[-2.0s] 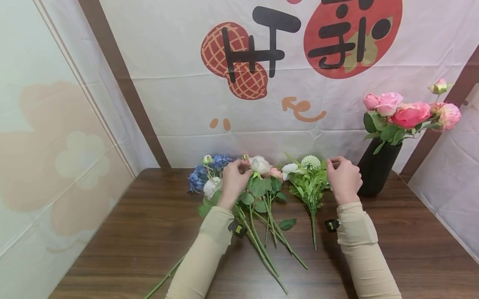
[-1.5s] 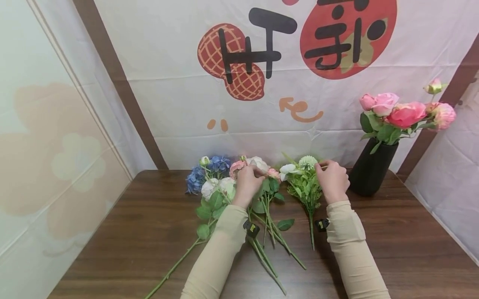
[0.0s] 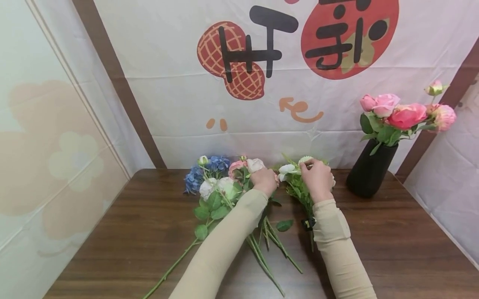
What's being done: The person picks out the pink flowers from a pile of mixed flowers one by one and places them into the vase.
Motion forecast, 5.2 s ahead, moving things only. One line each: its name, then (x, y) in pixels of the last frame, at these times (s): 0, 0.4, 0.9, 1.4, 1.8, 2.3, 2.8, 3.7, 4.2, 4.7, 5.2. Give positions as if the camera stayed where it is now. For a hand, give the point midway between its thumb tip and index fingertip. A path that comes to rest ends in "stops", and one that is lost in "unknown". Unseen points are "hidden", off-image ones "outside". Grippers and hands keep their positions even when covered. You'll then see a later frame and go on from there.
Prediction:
pink peony stem with two blooms and a bud: (268, 196) (267, 196) (264, 193) (262, 188) (259, 184) (258, 181) (255, 173) (260, 163) (262, 156) (263, 154) (268, 156)
left hand: (264, 181) (263, 181) (258, 180) (252, 178) (251, 168) (250, 164) (243, 158) (236, 150) (236, 150) (236, 146) (240, 146)
right hand: (293, 163) (294, 163) (293, 163) (294, 163) (293, 163) (292, 163) (291, 163) (287, 162) (284, 164) (255, 175) (253, 174)

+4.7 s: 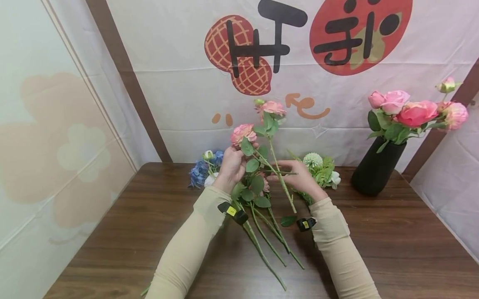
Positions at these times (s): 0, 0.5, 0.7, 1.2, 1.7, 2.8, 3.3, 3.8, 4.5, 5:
pink peony stem with two blooms and a bud: (268, 149) (273, 151) (278, 153) (279, 154) (266, 153) (266, 149) (270, 147) (271, 148) (283, 139) (318, 122)
left hand: (242, 141) (246, 141) (251, 141) (249, 144) (237, 141) (241, 146) (247, 146) (249, 146) (232, 155) (219, 161)
right hand: (260, 171) (257, 170) (260, 173) (262, 178) (272, 187) (267, 161) (265, 162) (265, 164) (275, 155) (303, 139)

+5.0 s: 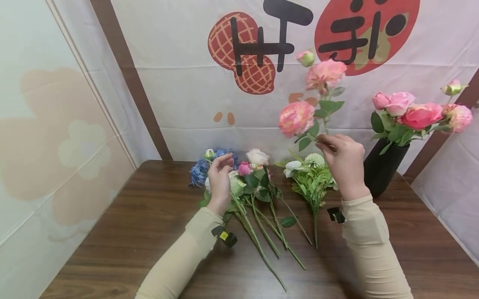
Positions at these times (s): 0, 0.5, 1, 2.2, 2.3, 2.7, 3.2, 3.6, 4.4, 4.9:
pink peony stem with two blooms and a bud: (322, 123) (356, 114) (413, 104) (463, 91) (465, 90) (469, 89) (471, 90) (466, 93) (450, 94) (446, 97)
left hand: (221, 160) (209, 165) (195, 168) (181, 173) (179, 173) (170, 172) (165, 175) (161, 177) stops
right hand: (306, 140) (336, 133) (375, 124) (431, 99) (431, 98) (435, 99) (438, 100) (432, 103) (426, 119) (430, 113)

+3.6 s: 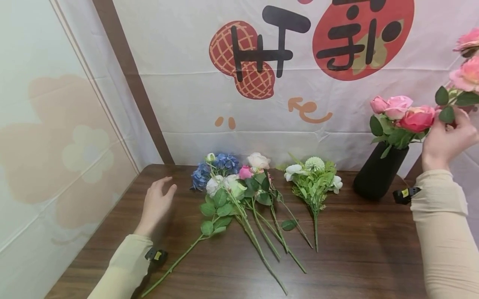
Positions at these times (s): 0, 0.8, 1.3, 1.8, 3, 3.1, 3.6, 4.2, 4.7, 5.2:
pink peony stem with two blooms and a bud: (462, 96) (446, 97) (443, 101) (436, 101) (421, 115) (421, 116) (421, 117) stops
left hand: (163, 181) (163, 181) (163, 181) (163, 182) (157, 186) (156, 186) (151, 186) (148, 185) (153, 184) (176, 176)
right hand: (429, 107) (424, 123) (428, 116) (424, 117) (409, 136) (409, 136) (409, 139) (405, 142) (405, 143) (417, 141)

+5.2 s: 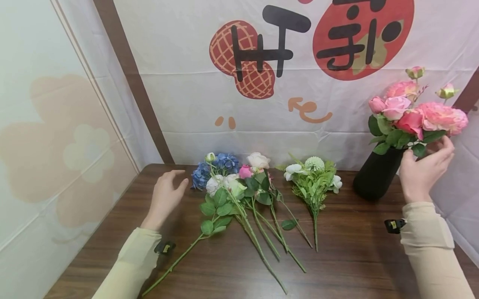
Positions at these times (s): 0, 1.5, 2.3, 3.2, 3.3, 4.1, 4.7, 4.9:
magenta rose with leafy stem: (269, 194) (269, 194) (269, 194) (268, 191) (267, 188) (266, 175) (264, 168) (264, 165)
left hand: (176, 176) (242, 173) (248, 182) (248, 177) (248, 174) (251, 160) (250, 151) (249, 148)
right hand: (416, 141) (333, 153) (311, 154) (305, 153) (303, 152) (292, 148) (280, 151) (273, 155)

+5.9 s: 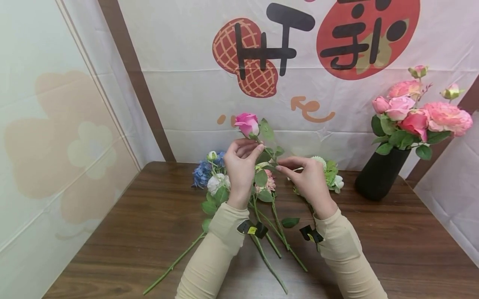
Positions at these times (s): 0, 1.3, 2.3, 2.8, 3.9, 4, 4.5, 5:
magenta rose with leafy stem: (272, 160) (325, 138) (381, 116) (402, 107) (417, 107) (419, 108) (412, 117) (411, 118)
left hand: (249, 142) (213, 152) (188, 164) (173, 169) (162, 172) stops
right hand: (267, 165) (320, 140) (373, 117) (397, 106) (404, 107) (405, 109) (396, 120) (396, 120)

